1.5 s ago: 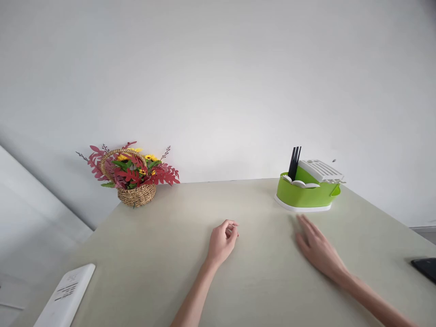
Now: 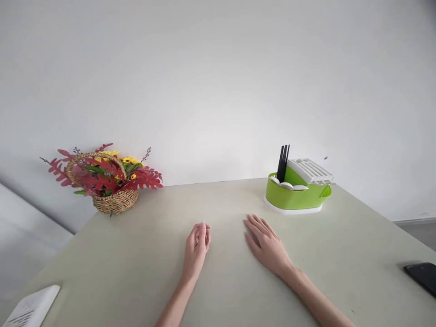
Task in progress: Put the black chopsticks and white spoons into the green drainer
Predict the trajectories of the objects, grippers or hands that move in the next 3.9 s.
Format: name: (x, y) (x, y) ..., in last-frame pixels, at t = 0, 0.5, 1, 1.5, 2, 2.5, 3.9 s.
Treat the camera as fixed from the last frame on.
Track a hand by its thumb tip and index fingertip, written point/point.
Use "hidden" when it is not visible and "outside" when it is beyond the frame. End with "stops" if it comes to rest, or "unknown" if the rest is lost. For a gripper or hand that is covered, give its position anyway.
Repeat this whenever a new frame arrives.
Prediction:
green plastic drainer: (298, 191) (298, 191) (298, 191) (298, 191) (289, 191) (280, 191) (226, 219)
left hand: (206, 224)/(210, 233) (205, 223)/(208, 229) (206, 224)/(207, 227) (206, 225)/(207, 228) (207, 226)/(209, 229) (209, 227)/(211, 230) (184, 226)/(190, 217)
right hand: (248, 234)/(244, 221) (248, 235)/(244, 221) (254, 231)/(249, 219) (302, 212)/(324, 200) unknown

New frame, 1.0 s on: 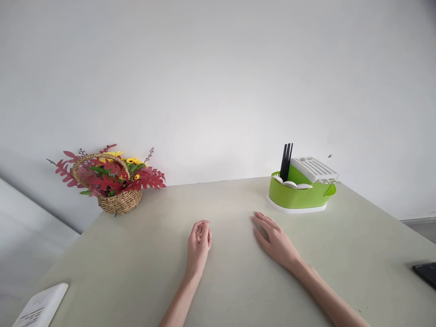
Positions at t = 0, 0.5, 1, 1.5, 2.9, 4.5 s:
green plastic drainer: (302, 190) (302, 190) (293, 190) (283, 190) (229, 218) (232, 223)
bunch of black chopsticks: (286, 163) (286, 163) (286, 163) (286, 163) (286, 163) (210, 193)
left hand: (210, 223)/(210, 225) (210, 224)/(211, 227) (211, 225)/(213, 228) (213, 226)/(214, 229) (188, 225)/(193, 216) (216, 169)/(219, 173)
right hand: (258, 230)/(253, 218) (306, 211)/(329, 199) unknown

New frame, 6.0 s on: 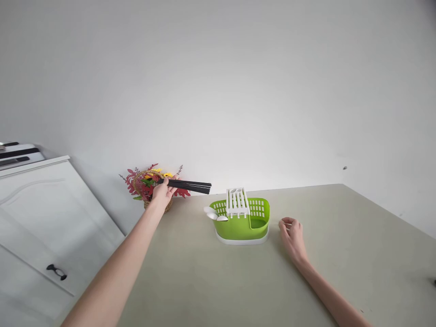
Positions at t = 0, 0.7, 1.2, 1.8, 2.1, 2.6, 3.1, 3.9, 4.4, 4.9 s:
bunch of black chopsticks: (185, 185) (158, 277) (161, 286) (159, 277) stops
bunch of white soup spoons: (214, 215) (214, 215) (214, 215) (214, 215) (217, 214) (221, 213) (218, 205) (200, 188) (183, 253) (182, 264)
left hand: (167, 179)/(170, 177) (173, 233)/(172, 235) (176, 243)/(177, 236) (206, 213)/(206, 204) (227, 217)/(223, 213) (232, 213)/(226, 215) (224, 199)/(215, 211) (192, 175)/(192, 188) (195, 230)/(179, 238) (195, 237)/(183, 248)
right hand: (280, 222)/(283, 222) (279, 227)/(284, 226) (279, 228)/(284, 225) (278, 227)/(283, 224) (277, 226)/(279, 223) (276, 226)/(276, 224) (276, 226)/(275, 224) (276, 227)/(275, 225) stops

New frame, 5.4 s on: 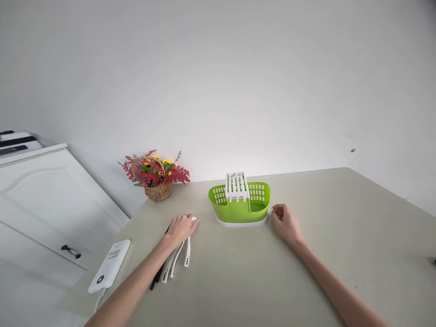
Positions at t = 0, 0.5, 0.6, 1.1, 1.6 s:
green plastic drainer: (240, 203) (240, 203) (240, 203) (229, 196) (190, 192)
bunch of white soup spoons: (177, 253) (181, 241) stops
left hand: (198, 221)/(191, 223) (232, 173)/(229, 163) (258, 173)/(245, 160) (236, 177)/(234, 168) (193, 174)/(192, 167)

